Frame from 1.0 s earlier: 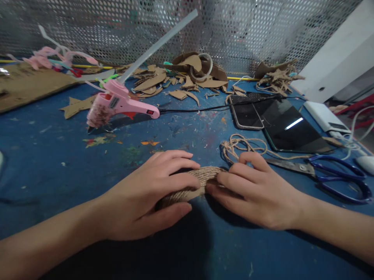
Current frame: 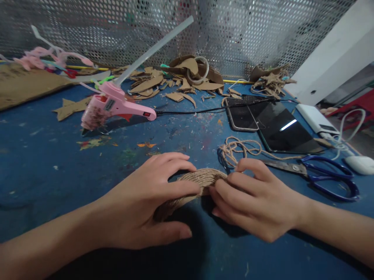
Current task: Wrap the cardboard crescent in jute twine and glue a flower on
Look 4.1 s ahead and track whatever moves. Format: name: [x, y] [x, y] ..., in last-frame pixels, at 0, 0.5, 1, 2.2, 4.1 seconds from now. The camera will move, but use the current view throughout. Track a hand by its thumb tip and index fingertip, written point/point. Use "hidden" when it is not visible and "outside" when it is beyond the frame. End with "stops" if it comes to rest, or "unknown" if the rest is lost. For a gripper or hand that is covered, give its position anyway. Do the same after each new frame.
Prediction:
twine-covered cardboard crescent: [194, 182] [193, 181] [193, 182] [163, 207] [143, 227]
jute twine: [235, 149] [235, 148] [241, 148] [183, 162] [197, 135]
left hand: [192, 236]/[205, 195] [197, 241]/[207, 191] [195, 244]/[203, 194] [179, 186]/[175, 179] [165, 190]/[163, 185]
right hand: [218, 207]/[213, 196] [217, 197]/[213, 193] [218, 202]/[226, 202] [185, 159]/[182, 152] unknown

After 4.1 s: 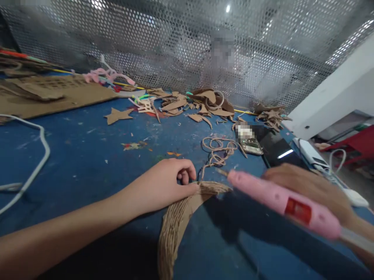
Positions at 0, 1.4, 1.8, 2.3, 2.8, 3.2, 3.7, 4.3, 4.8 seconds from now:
twine-covered cardboard crescent: [178, 215] [181, 211] [181, 209] [181, 209] [186, 211] [187, 217] [187, 214] [189, 212] [190, 216]
pink hot glue gun: hidden [254, 234] [261, 233] [262, 234] [286, 150] [167, 118] [167, 122] stops
jute twine: [216, 149] [216, 149] [216, 149] [216, 149] [216, 149] [216, 149] [213, 146] [230, 158] [229, 157]
left hand: [196, 188]/[193, 185] [196, 182]/[194, 186] [196, 182]/[193, 186] [195, 182]/[193, 185] [196, 181]/[193, 187] [196, 183]/[197, 189] [194, 184]/[200, 187] [196, 184]/[199, 186] [200, 195]/[201, 184]

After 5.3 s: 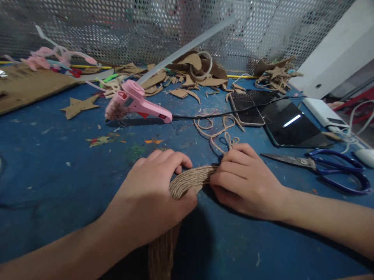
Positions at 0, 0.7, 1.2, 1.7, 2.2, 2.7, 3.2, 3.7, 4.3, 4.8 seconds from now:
twine-covered cardboard crescent: [177, 198] [179, 195] [175, 214] [187, 232] [191, 239] [183, 252] [183, 254] [179, 257] [174, 248] [181, 250]
jute twine: [220, 135] [223, 140] [223, 135] [219, 130] [218, 128] [220, 132] [218, 130] [229, 115] [194, 125] [204, 140]
left hand: [189, 185]/[189, 172] [189, 184]/[192, 170] [193, 180]/[195, 171] [194, 173]/[191, 178] [181, 186]/[209, 173] [170, 205]/[211, 183] [201, 186]/[198, 193] [190, 185]/[187, 195] [186, 185]/[182, 192] [180, 188]/[177, 192]
right hand: [213, 179]/[214, 184] [223, 188]/[218, 192] [220, 174]/[219, 177] [218, 172]/[231, 170] [216, 167]/[214, 166] [216, 177]/[223, 180] [215, 182]/[220, 180] [252, 90]/[251, 95] [202, 75]/[195, 54] [117, 118]/[130, 118]

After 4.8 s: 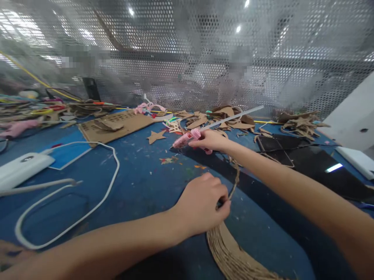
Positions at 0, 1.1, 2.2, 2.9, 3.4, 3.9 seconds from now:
twine-covered cardboard crescent: [229, 254] [235, 229] [232, 227] [232, 227] [237, 227] [239, 224]
pink hot glue gun: [190, 138] [263, 195] [259, 199] [272, 199] [223, 156] [200, 136]
left hand: [226, 203]/[223, 206] [206, 195]/[211, 194] [203, 205]/[211, 203] [203, 203]/[210, 202] [201, 202]/[209, 200] [207, 214]/[210, 207]
right hand: [188, 146]/[193, 146] [262, 217]/[239, 197] [255, 211]/[264, 222] [272, 220]/[250, 209] unknown

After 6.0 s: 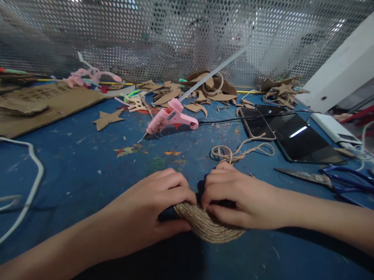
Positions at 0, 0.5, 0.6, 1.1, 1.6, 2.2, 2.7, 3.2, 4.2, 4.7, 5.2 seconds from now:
twine-covered cardboard crescent: [210, 228] [210, 224] [210, 224] [211, 224] [215, 223] [233, 219] [231, 219] [230, 220] [231, 227] [217, 210] [218, 210]
pink hot glue gun: [170, 117] [170, 117] [170, 117] [170, 117] [170, 117] [170, 117] [170, 117] [170, 117] [189, 74] [268, 164] [255, 176]
jute twine: [228, 154] [234, 157] [237, 158] [240, 161] [244, 156] [238, 151] [249, 125] [237, 114] [238, 152] stops
left hand: [191, 221]/[197, 211] [188, 219]/[194, 212] [188, 219]/[194, 213] [189, 220]/[199, 206] [187, 220]/[203, 207] [202, 224]/[216, 216] [204, 226]/[213, 220] [205, 232]/[210, 221] [205, 248]/[210, 227] [200, 225]/[203, 195] [201, 221]/[210, 198]
right hand: [211, 209]/[208, 216] [225, 222]/[220, 223] [225, 227]/[220, 226] [226, 243]/[220, 229] [239, 211]/[231, 217] [247, 178]/[233, 183] [242, 107]/[239, 111] [232, 73]/[230, 75] [183, 84]/[193, 91] [262, 171]/[270, 159] [251, 177]/[258, 170]

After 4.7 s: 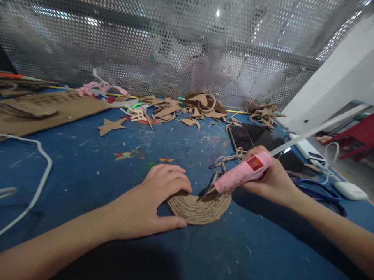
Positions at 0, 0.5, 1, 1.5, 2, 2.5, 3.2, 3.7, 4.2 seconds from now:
twine-covered cardboard crescent: [201, 212] [202, 212] [204, 209] [206, 213] [208, 213] [208, 213] [210, 230] [207, 228] [210, 225]
pink hot glue gun: [244, 173] [234, 182] [235, 173] [239, 174] [242, 172] [245, 172] [188, 126] [190, 132] [190, 132]
left hand: [184, 224]/[190, 198] [186, 222]/[196, 201] [185, 217]/[196, 202] [183, 213]/[198, 203] [181, 211]/[198, 204] [183, 212]/[198, 202] [187, 246]/[198, 223] [187, 237]/[198, 218] [184, 229]/[204, 221]
right hand: [240, 179]/[246, 168] [232, 183]/[237, 177] [240, 178]/[236, 168] [244, 177]/[239, 168] [248, 175]/[245, 170] [258, 174]/[248, 169] [187, 137]/[190, 128] [224, 207]/[212, 199] [229, 234]/[220, 207]

